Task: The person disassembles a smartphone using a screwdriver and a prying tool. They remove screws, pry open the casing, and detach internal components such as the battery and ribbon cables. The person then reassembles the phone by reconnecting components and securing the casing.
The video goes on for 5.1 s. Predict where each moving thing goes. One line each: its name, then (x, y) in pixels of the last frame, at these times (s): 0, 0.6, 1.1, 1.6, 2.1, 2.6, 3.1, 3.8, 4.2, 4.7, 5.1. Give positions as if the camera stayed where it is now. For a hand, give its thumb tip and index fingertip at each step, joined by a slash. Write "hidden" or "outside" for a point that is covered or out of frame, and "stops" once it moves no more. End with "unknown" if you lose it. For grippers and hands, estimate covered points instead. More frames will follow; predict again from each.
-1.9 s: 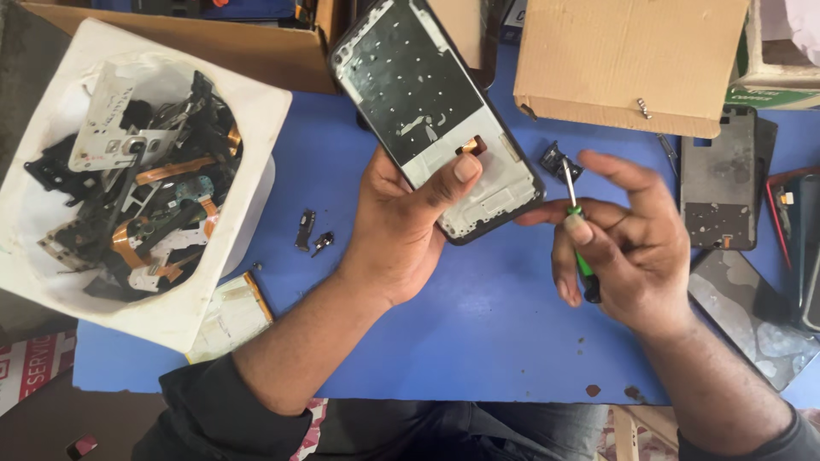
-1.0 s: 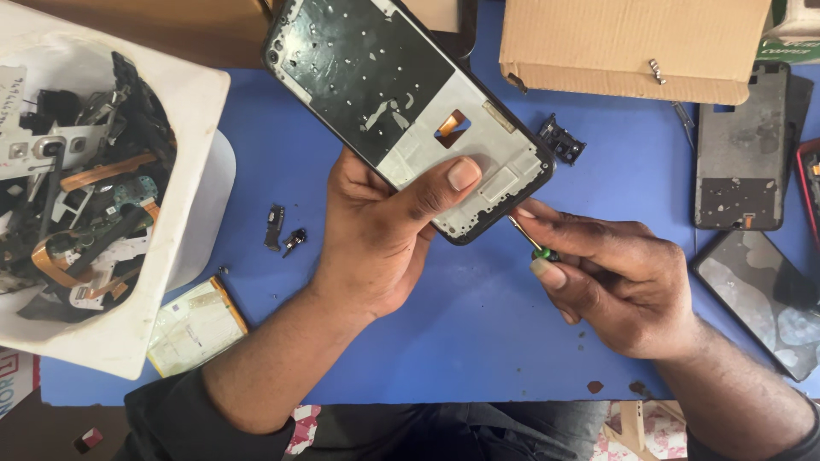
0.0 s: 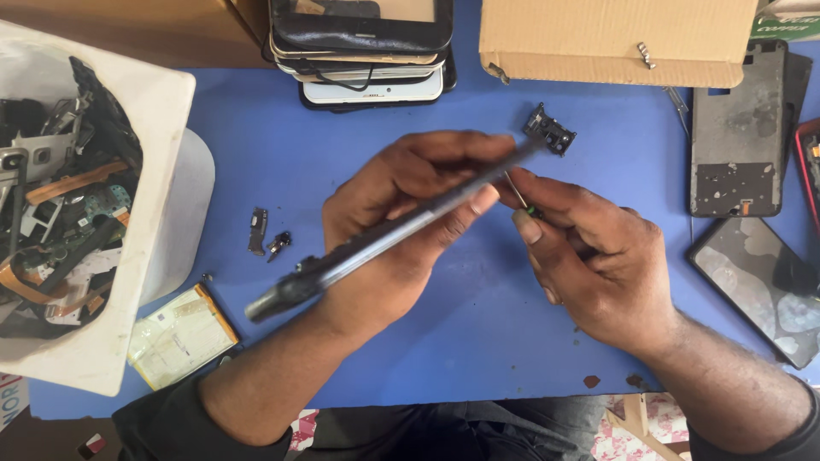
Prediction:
black and silver smartphone frame: (400, 228) (372, 127) (389, 134) (429, 160) (430, 159) (422, 168) (481, 159) (457, 186) (466, 208) (381, 174) (380, 171)
green and black screwdriver: (530, 213) (533, 246) (523, 260) (529, 287) (530, 281) (564, 260) (687, 180) (621, 304) (639, 228) (594, 235) (575, 248)
left hand: (480, 203)/(472, 176) (425, 156)/(421, 125) (431, 163)/(431, 129) (458, 191)/(459, 165) (464, 192)/(466, 180) (481, 215)/(485, 190) (512, 197)/(501, 202) (527, 240)/(518, 157) (446, 282)/(532, 174) (414, 257)/(451, 110) (381, 266)/(456, 126)
right hand: (530, 228)/(518, 180) (535, 263)/(508, 211) (519, 277)/(491, 230) (520, 312)/(518, 280) (518, 302)/(520, 273) (559, 294)/(553, 250) (604, 181)/(612, 168) (530, 299)/(557, 256) (677, 219)/(643, 133) (597, 245)/(609, 211) (586, 245)/(600, 233)

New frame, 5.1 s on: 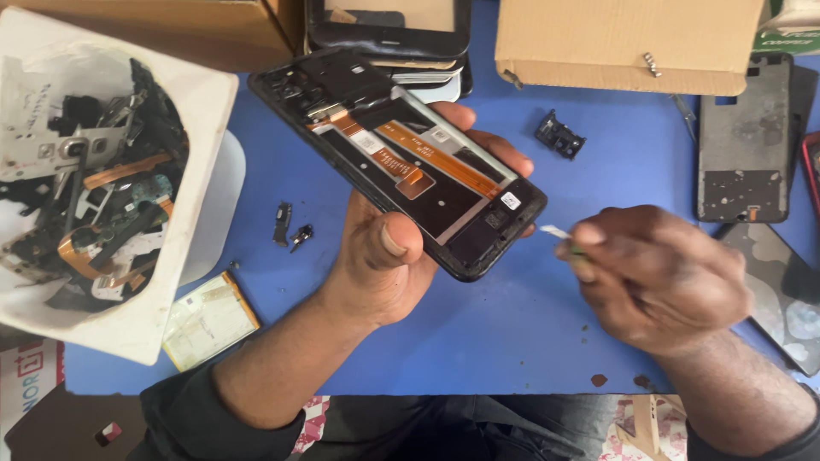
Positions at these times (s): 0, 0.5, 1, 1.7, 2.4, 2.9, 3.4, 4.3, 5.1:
black and silver smartphone frame: (401, 161) (445, 208) (401, 194) (361, 185) (371, 200) (396, 210) (393, 205) stops
green and black screwdriver: (574, 246) (489, 368) (547, 325) (548, 282) (524, 359) (544, 330) (542, 342) (568, 338) (549, 353)
left hand: (398, 239)/(470, 128) (383, 283)/(484, 136) (361, 255)/(467, 143) (275, 240)/(422, 117) (301, 282)/(439, 143) (352, 289)/(465, 170) (363, 289)/(466, 159) (353, 292)/(471, 137) (342, 289)/(463, 173)
right hand: (584, 244)/(597, 233) (493, 328)/(465, 323) (523, 292)/(504, 284) (546, 227)/(531, 202) (489, 284)/(468, 292) (530, 264)/(513, 273) (501, 296)/(497, 291) (537, 255)/(513, 274) (510, 268)/(521, 283)

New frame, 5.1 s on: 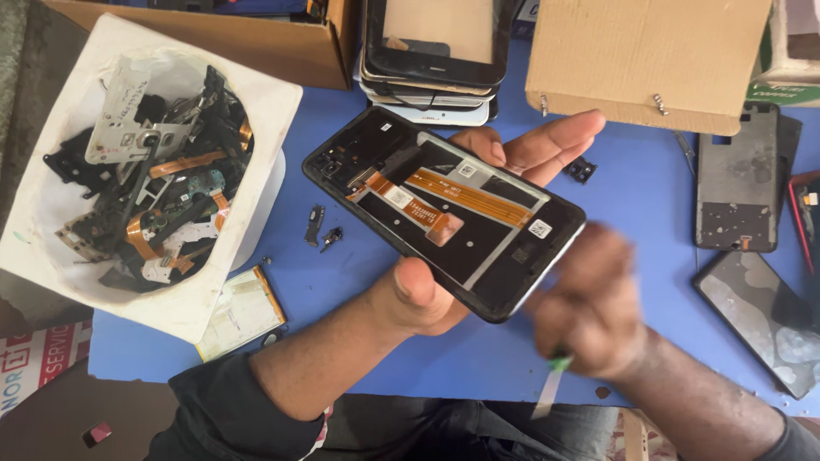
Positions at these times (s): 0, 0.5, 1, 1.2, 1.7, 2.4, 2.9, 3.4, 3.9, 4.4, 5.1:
black and silver smartphone frame: (445, 210) (432, 212) (453, 189) (471, 172) (507, 139) (468, 113) (458, 121) (458, 124) (489, 141) (462, 122) (468, 132)
green and black screwdriver: (560, 361) (529, 357) (713, 315) (664, 314) (645, 278) (566, 225) (557, 250) (555, 261) (560, 271) (558, 259) (545, 277)
left hand: (408, 277)/(506, 189) (362, 279)/(493, 177) (516, 284)/(534, 158) (548, 271)/(535, 158) (540, 224)/(514, 147) (491, 169)/(474, 117) (474, 161)/(455, 129) (478, 177)/(448, 132) (497, 185)/(480, 142) (489, 180)/(459, 133) (488, 185)/(463, 139)
right hand: (525, 282)/(536, 295) (525, 268)/(475, 273) (664, 246)/(713, 198) (597, 327)/(644, 223) (562, 248)/(572, 229) (580, 231)/(590, 158) (578, 265)/(560, 234) (573, 275)/(557, 251) (561, 281)/(550, 257) (561, 266)/(552, 249) (548, 278)/(547, 261)

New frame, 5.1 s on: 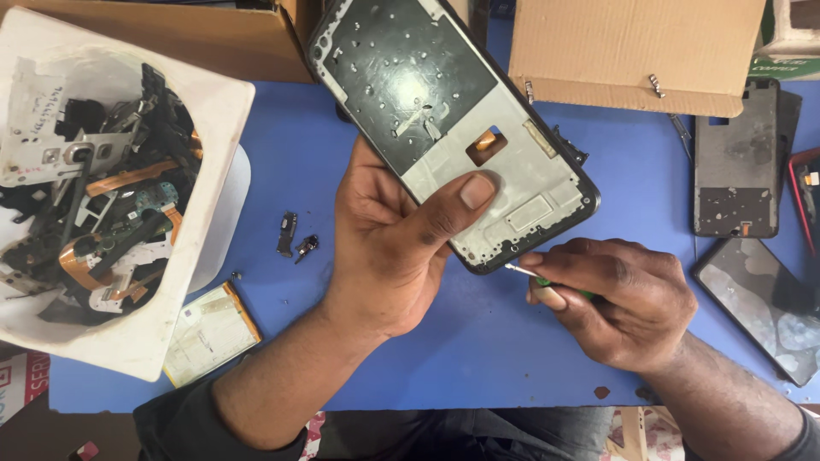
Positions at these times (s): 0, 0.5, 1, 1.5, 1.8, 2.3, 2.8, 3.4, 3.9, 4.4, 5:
black and silver smartphone frame: (451, 125) (438, 113) (477, 135) (485, 134) (488, 137) (501, 147) (456, 116) (451, 120) (481, 141) (441, 122) (483, 145)
green and black screwdriver: (542, 280) (535, 270) (542, 281) (540, 282) (541, 284) (542, 288) (547, 266) (543, 264) (539, 273) (539, 260) (540, 279)
left hand: (476, 186)/(445, 133) (480, 188)/(435, 134) (492, 194)/(473, 140) (494, 189)/(478, 133) (496, 191)/(483, 138) (504, 202)/(492, 148) (482, 178)/(461, 121) (478, 179)/(453, 133) (493, 190)/(474, 145) (479, 185)/(440, 138) (493, 193)/(474, 148)
right hand: (545, 280)/(543, 262) (533, 277)/(534, 255) (539, 293)/(543, 271) (542, 296)/(529, 276) (545, 294)/(530, 271) (544, 303)/(533, 280) (552, 274)/(544, 256) (544, 267)/(536, 249) (547, 276)/(534, 260) (540, 260)/(537, 246) (542, 282)/(534, 266)

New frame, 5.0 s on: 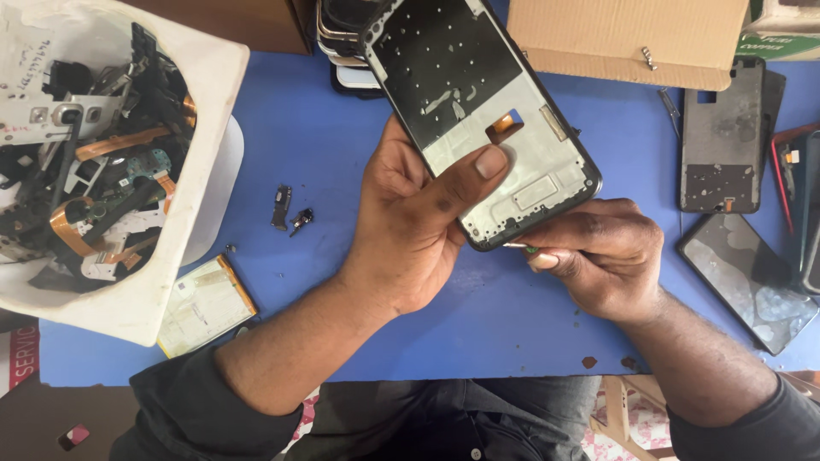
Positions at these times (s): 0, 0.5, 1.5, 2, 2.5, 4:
black and silver smartphone frame: (480, 113) (418, 78) (430, 100) (413, 98) (437, 109) (454, 118)
green and black screwdriver: (532, 250) (533, 225) (554, 216) (537, 204) (535, 216) (535, 224)
left hand: (490, 158)/(471, 117) (464, 146)/(421, 101) (508, 193)/(507, 164) (498, 175)/(496, 160) (502, 180)/(503, 161) (501, 184)/(503, 165)
right hand: (534, 252)/(526, 238) (531, 224)/(531, 201) (536, 208)/(539, 207) (530, 209)/(534, 201) (523, 217)/(527, 212) (526, 222)/(528, 219)

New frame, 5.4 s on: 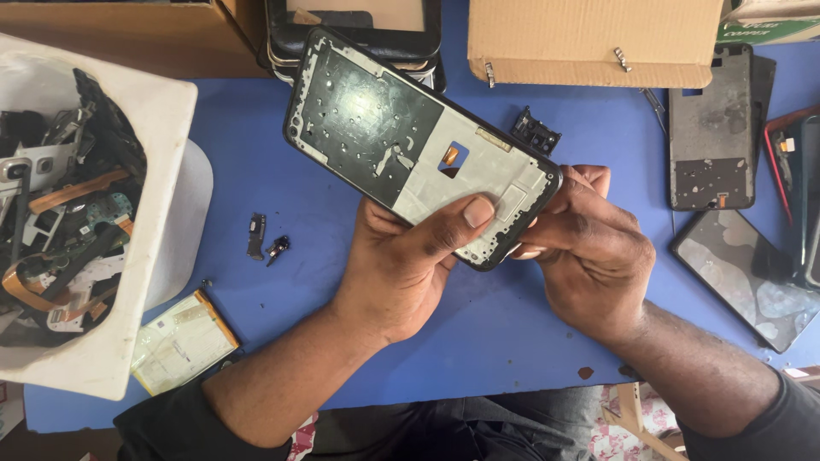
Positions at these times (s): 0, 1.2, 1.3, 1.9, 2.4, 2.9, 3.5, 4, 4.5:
black and silver smartphone frame: (424, 149) (421, 146) (422, 147) (446, 157) (419, 151) (381, 136) (444, 175) (407, 179) (365, 172)
green and black screwdriver: (523, 248) (509, 251) (510, 253) (520, 263) (520, 256) (530, 232) (624, 196) (588, 257) (638, 195)
left hand: (476, 214)/(482, 186) (477, 203)/(481, 182) (475, 208)/(480, 184) (491, 222)/(495, 195) (475, 207)/(476, 180) (453, 193)/(451, 166) (474, 188)/(501, 197) (479, 218)/(450, 134) (382, 199)/(417, 114)
right hand: (517, 232)/(511, 235) (490, 254)/(518, 233) (490, 254)/(515, 236) (525, 252)/(523, 264) (519, 248)/(517, 245) (529, 245)/(521, 192) (570, 194)/(586, 179) (526, 266)/(557, 229) (585, 175)/(582, 182)

